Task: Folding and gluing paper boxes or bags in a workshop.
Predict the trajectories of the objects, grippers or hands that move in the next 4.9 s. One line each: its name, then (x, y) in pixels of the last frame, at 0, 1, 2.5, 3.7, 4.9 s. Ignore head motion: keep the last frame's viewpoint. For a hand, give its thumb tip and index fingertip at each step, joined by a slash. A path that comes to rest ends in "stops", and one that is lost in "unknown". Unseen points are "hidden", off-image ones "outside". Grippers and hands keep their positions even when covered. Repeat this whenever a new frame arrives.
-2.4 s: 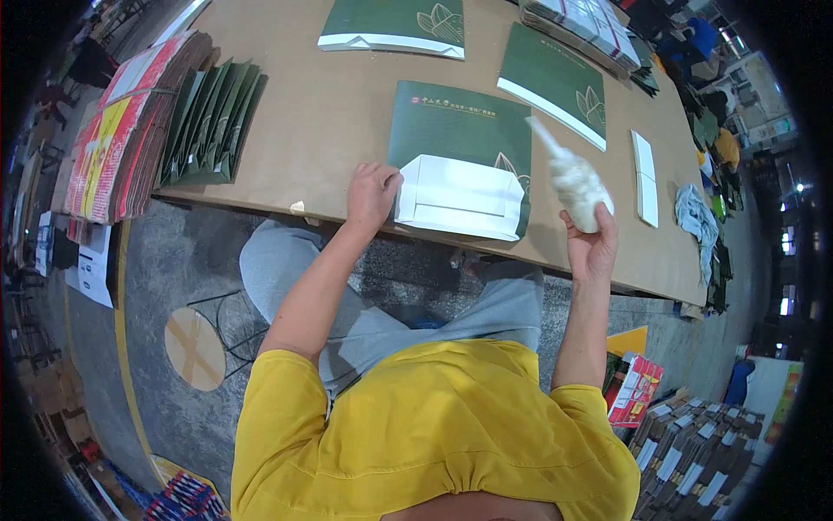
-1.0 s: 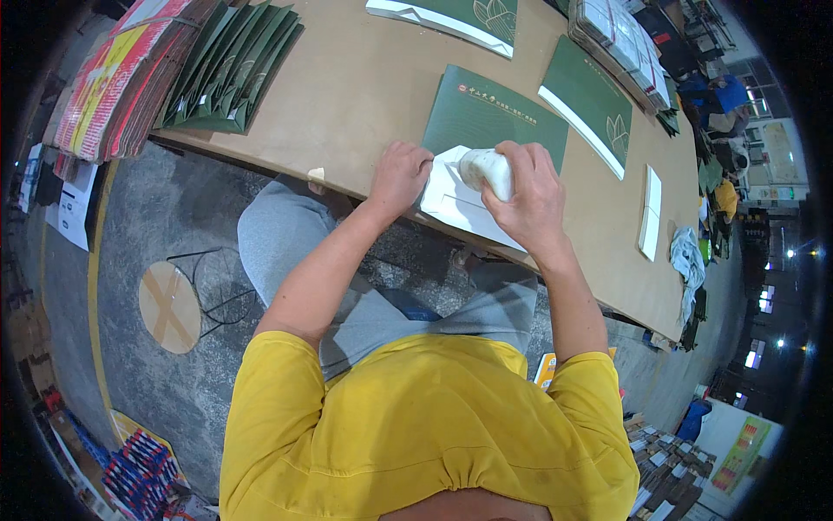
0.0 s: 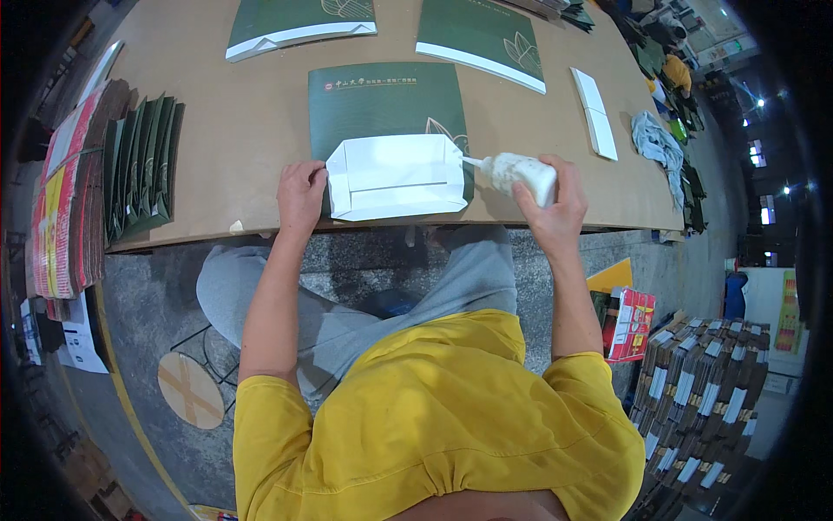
white glue squeeze bottle: (521, 176) (389, 189) (427, 210) (515, 204) (538, 162)
left hand: (323, 172)/(320, 167) (327, 216)/(330, 184) (322, 215)/(326, 183) (314, 218)/(321, 184) (306, 185)/(310, 159)
right hand: (523, 182)/(545, 157) (404, 189)/(416, 148) (434, 212)/(440, 176) (516, 205)/(536, 179) (527, 165)/(551, 160)

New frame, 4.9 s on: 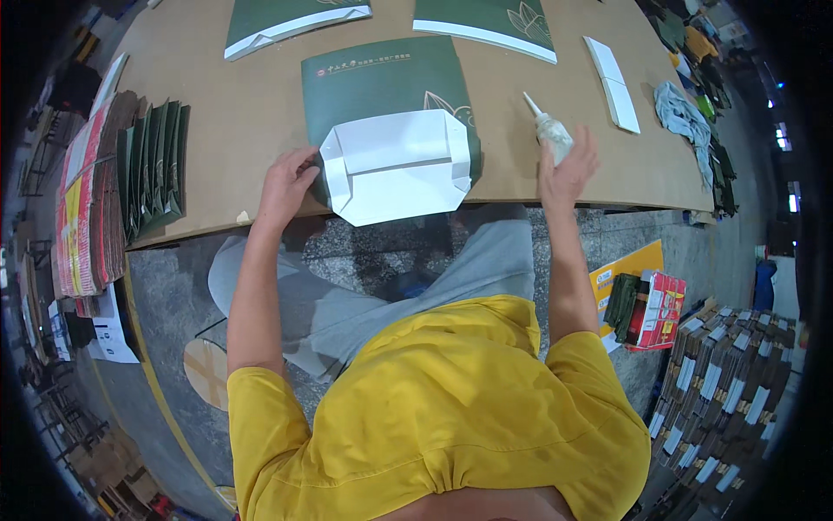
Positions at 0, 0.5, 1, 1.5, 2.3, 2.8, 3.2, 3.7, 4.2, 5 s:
green paper bag with white base: (388, 126) (389, 131) (394, 117) (394, 110) (201, 131) (187, 153) stops
green paper bag with white base: (488, 20) (488, 20) (488, 20) (488, 20) (488, 20) (488, 20) outside outside (353, 110) (352, 135)
left hand: (314, 170)/(316, 145) (317, 202)/(332, 177) (365, 180)/(341, 176) (367, 167)/(345, 163) (173, 163)/(160, 150) (171, 194)/(148, 179) (183, 199)/(168, 183) (217, 176)/(205, 155) (255, 132)/(251, 116) (293, 85)/(285, 87)
right hand: (544, 139)/(570, 134) (481, 181)/(465, 155) (454, 169)/(466, 157) (460, 156)/(486, 129) (218, 173)/(227, 157) (445, 37)/(450, 18) (491, 52)/(495, 37) outside (408, 203)/(413, 192) (408, 199)/(409, 156)

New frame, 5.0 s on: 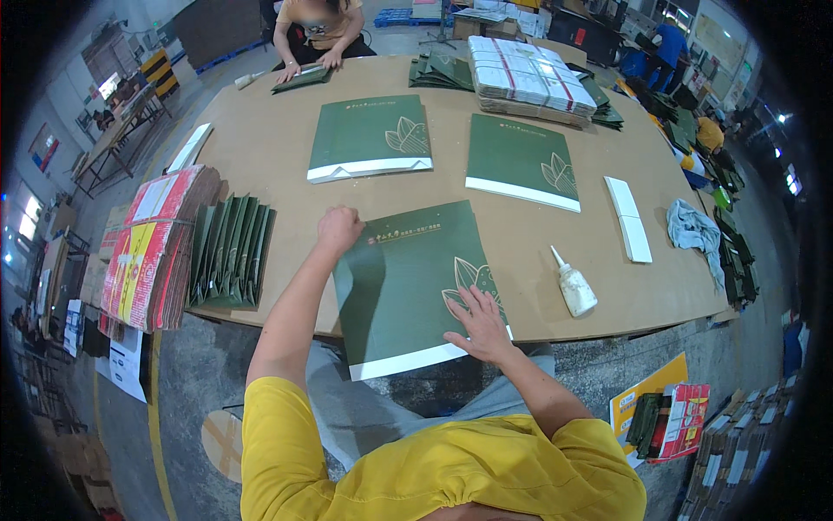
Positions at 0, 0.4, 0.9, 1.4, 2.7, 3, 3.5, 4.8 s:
green paper bag with white base: (416, 287) (431, 295) (430, 292) (419, 298) (420, 294) (426, 282) (433, 292) (427, 279)
left hand: (359, 222)/(352, 221) (372, 224)/(369, 230) (369, 230)/(362, 227) (390, 283)/(369, 257) (357, 255)/(342, 251) (352, 229)/(355, 242) (369, 245)/(359, 224) (370, 295)/(362, 288)
right hand: (447, 336)/(452, 300) (484, 294)/(501, 254) (466, 303)/(487, 250) (442, 286)/(467, 241) (454, 238)/(479, 222) (464, 210)/(476, 220) (461, 227)/(473, 221) (492, 297)/(486, 273)

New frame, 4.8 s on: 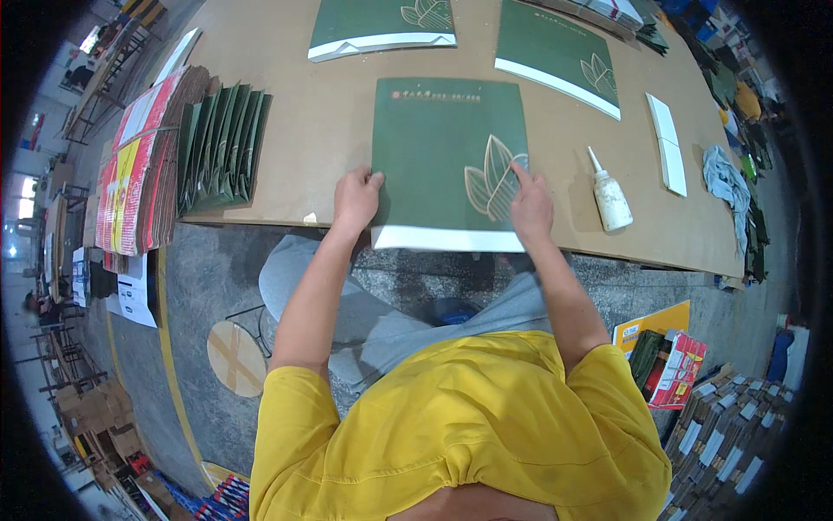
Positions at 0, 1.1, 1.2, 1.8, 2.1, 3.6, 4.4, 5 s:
green paper bag with white base: (449, 163) (464, 165) (465, 166) (462, 167) (461, 166) (466, 149) stops
left hand: (381, 180)/(372, 173) (378, 223)/(394, 204) (380, 222)/(395, 202) (379, 223)/(390, 207) (377, 221)/(389, 209) (373, 200)/(380, 198) (384, 204)/(382, 200) (383, 189)/(387, 185)
right hand: (518, 192)/(513, 165) (546, 226)/(536, 207) (546, 228)/(536, 208) (547, 224)/(534, 214) (544, 221)/(533, 213) (551, 203)/(536, 202) (413, 202)/(411, 201) (407, 205)/(407, 196)

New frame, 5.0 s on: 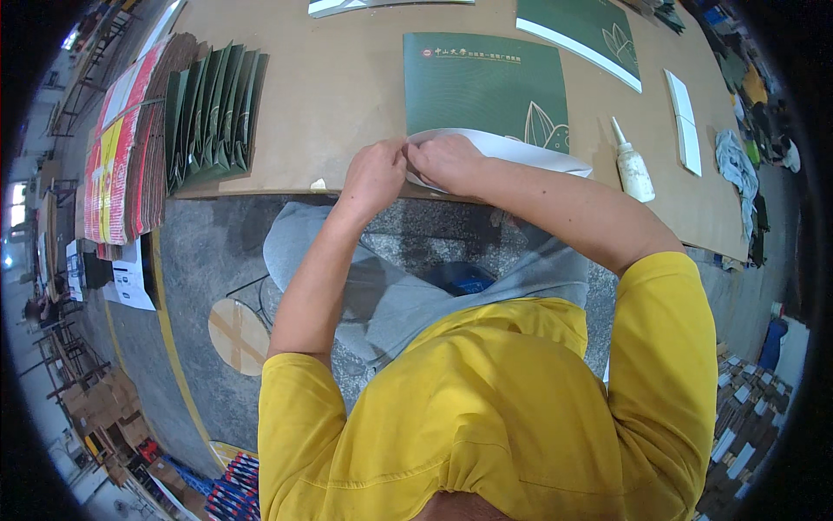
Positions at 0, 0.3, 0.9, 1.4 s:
left hand: (396, 151)/(400, 147) (402, 154)/(402, 146) (408, 148)/(400, 145) (518, 212)/(523, 194)
right hand: (421, 168)/(421, 159) (420, 172)/(417, 158) (607, 164)/(601, 161) (560, 181)/(551, 181)

